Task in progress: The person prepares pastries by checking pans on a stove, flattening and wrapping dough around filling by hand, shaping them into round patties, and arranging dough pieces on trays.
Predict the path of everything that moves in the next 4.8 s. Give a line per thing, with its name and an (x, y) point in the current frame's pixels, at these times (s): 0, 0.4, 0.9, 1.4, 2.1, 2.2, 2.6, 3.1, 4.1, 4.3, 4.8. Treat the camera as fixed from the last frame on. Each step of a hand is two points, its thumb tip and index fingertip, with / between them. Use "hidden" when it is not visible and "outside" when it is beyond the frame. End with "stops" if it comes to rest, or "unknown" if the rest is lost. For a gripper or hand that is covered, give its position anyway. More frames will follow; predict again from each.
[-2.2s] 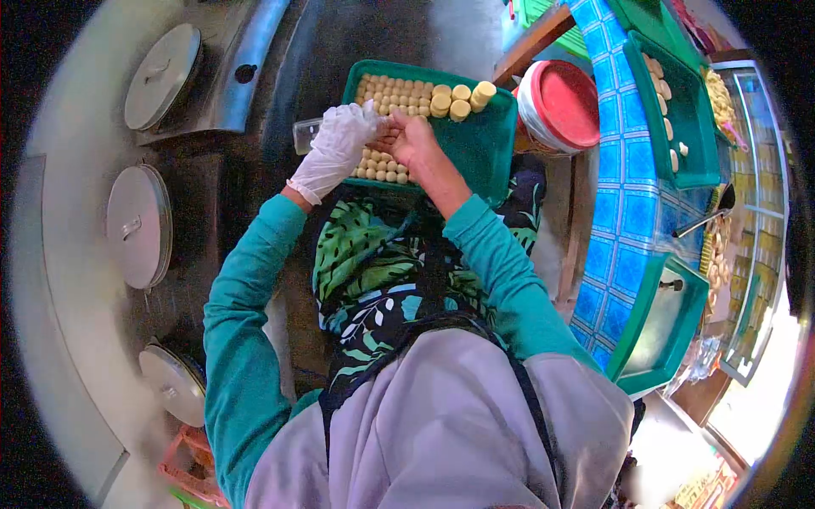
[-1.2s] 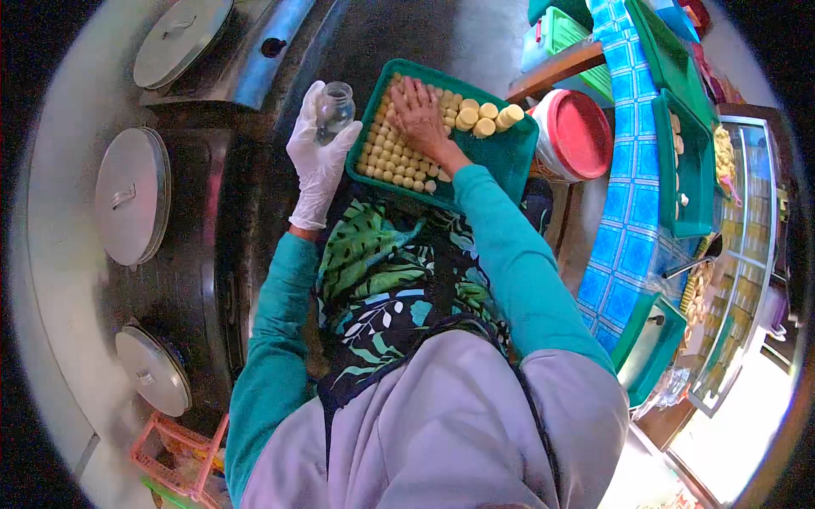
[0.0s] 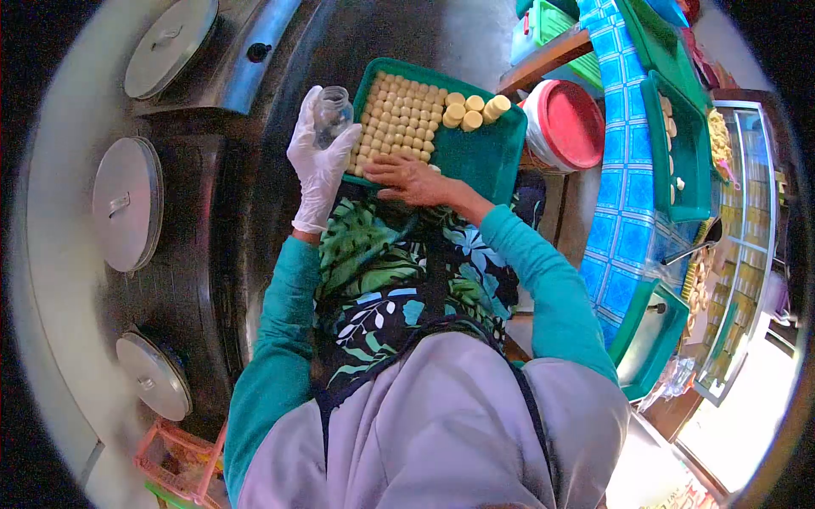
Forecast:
small clear jar: (332, 116) (324, 115) (316, 114) (311, 117) (258, 160) (244, 180) (130, 384) (156, 498) outside outside outside
left hand: (356, 126)/(318, 91) (352, 123)/(316, 89) (345, 123)/(305, 89) (338, 124)/(298, 91) (285, 156)/(241, 133) (264, 173)/(219, 151) (129, 373)/(114, 375) (148, 500)/(144, 508) outside outside outside
right hand: (376, 191)/(366, 165) (394, 148)/(386, 155) (394, 141)/(400, 112) (383, 112)/(396, 87) (361, 189)/(352, 173) (376, 190)/(364, 177) (407, 179)/(413, 163) (409, 180)/(413, 164) (414, 183)/(417, 178) (412, 189)/(413, 180) (416, 182)/(417, 169)

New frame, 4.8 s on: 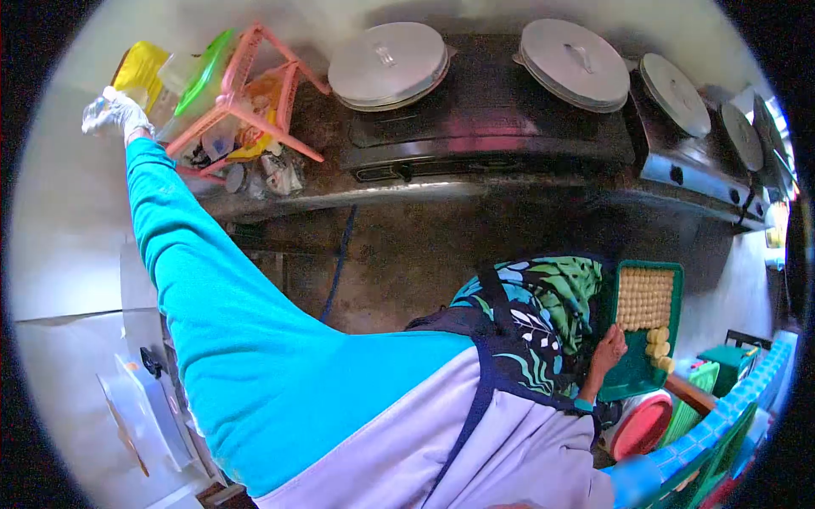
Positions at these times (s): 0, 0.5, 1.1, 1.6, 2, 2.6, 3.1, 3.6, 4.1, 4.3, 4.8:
small clear jar: (107, 115) (154, 98) (132, 114) hidden hidden hidden hidden hidden hidden hidden hidden
left hand: (108, 93)/(95, 109) (152, 72)/(154, 80) (142, 96)/(120, 121) (162, 92)/(161, 94) (327, 29)/(336, 19) (647, 333)/(646, 333) (635, 342)/(635, 339) (628, 351)/(640, 345) (614, 372)/(631, 361) (615, 372)/(630, 361) (614, 339)/(617, 339)
right hand: (611, 327)/(617, 324) (612, 328)/(615, 325) (614, 329)/(621, 324) (617, 331)/(618, 329) (621, 340)/(620, 337) (636, 356)/(638, 351) (635, 358)/(630, 353) (632, 355)/(632, 355) (626, 373)/(635, 364) (651, 363)/(670, 357) (655, 350)/(672, 344)

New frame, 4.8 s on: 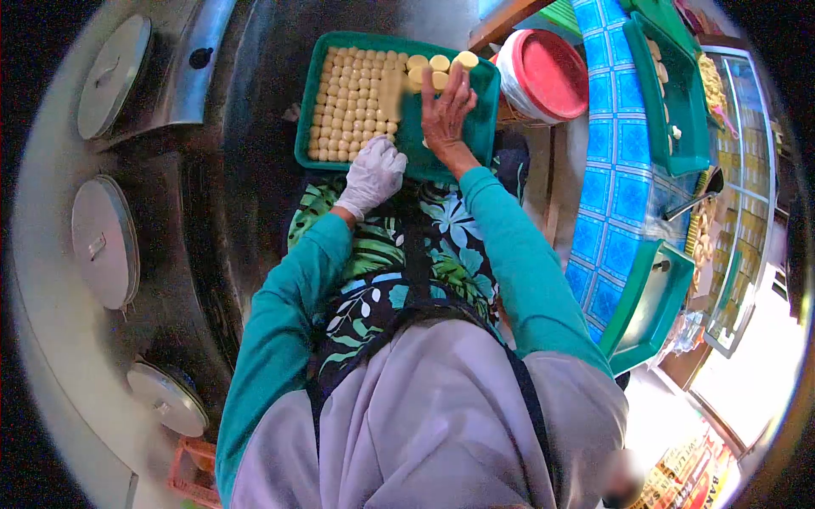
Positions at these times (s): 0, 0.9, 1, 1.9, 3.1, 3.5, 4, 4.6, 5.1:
yellow filling disc: (439, 79) (439, 79) (439, 79) (439, 79) (439, 79) (439, 79) (436, 77) (437, 80) (415, 136)
left hand: (399, 166)/(398, 163) (435, 161)/(433, 128) (439, 164)/(435, 131) (419, 182)/(428, 155) (420, 169)/(416, 133) (432, 173)/(429, 140) (396, 147)/(391, 149) (401, 135)/(395, 132) (396, 132)/(389, 127)
right hand: (432, 93)/(426, 68) (454, 146)/(434, 132) (456, 151)/(437, 137) (442, 146)/(429, 133) (441, 153)/(421, 136) (442, 146)/(437, 137) (429, 78)/(442, 69) (431, 88)/(440, 68) (425, 146)/(414, 126)

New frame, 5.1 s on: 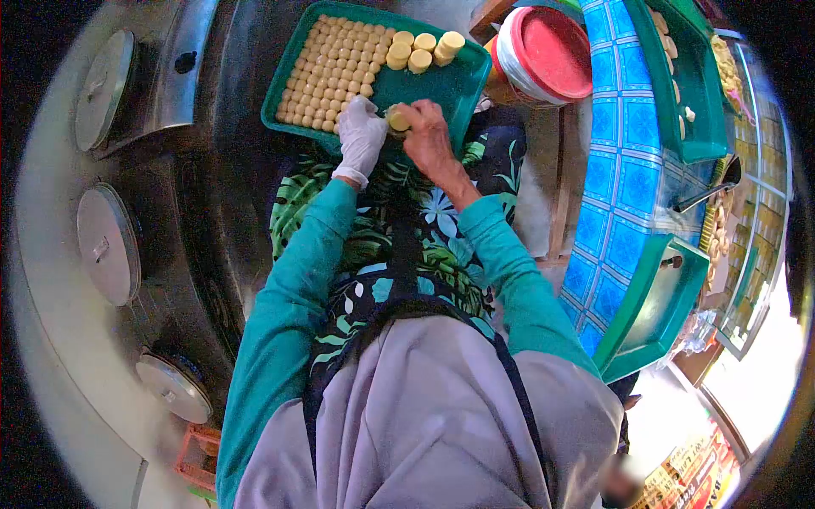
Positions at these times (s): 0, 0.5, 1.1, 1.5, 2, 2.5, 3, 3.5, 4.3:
pale dough piece: (396, 126) (396, 120) (399, 119) (399, 128) (398, 123) (400, 125) (405, 149) (406, 152) (411, 151)
yellow filling disc: (399, 118) (399, 116) (401, 119) (403, 122) (399, 116) (398, 120) (407, 146) stops
left hand: (380, 116)/(372, 110) (388, 110)/(382, 111) (380, 116)/(386, 115) (400, 106)/(407, 108) (392, 105)/(401, 106) (394, 110)/(402, 107) (412, 134)/(413, 113) (415, 136)/(418, 109) (418, 132)/(424, 119)
right hand: (409, 128)/(396, 108) (396, 120)/(400, 111) (401, 115)/(407, 112) (407, 110)/(408, 110) (416, 111)/(415, 117) (426, 131)/(426, 125) (420, 138)/(412, 126) (424, 135)/(417, 126) (429, 145)/(413, 124)

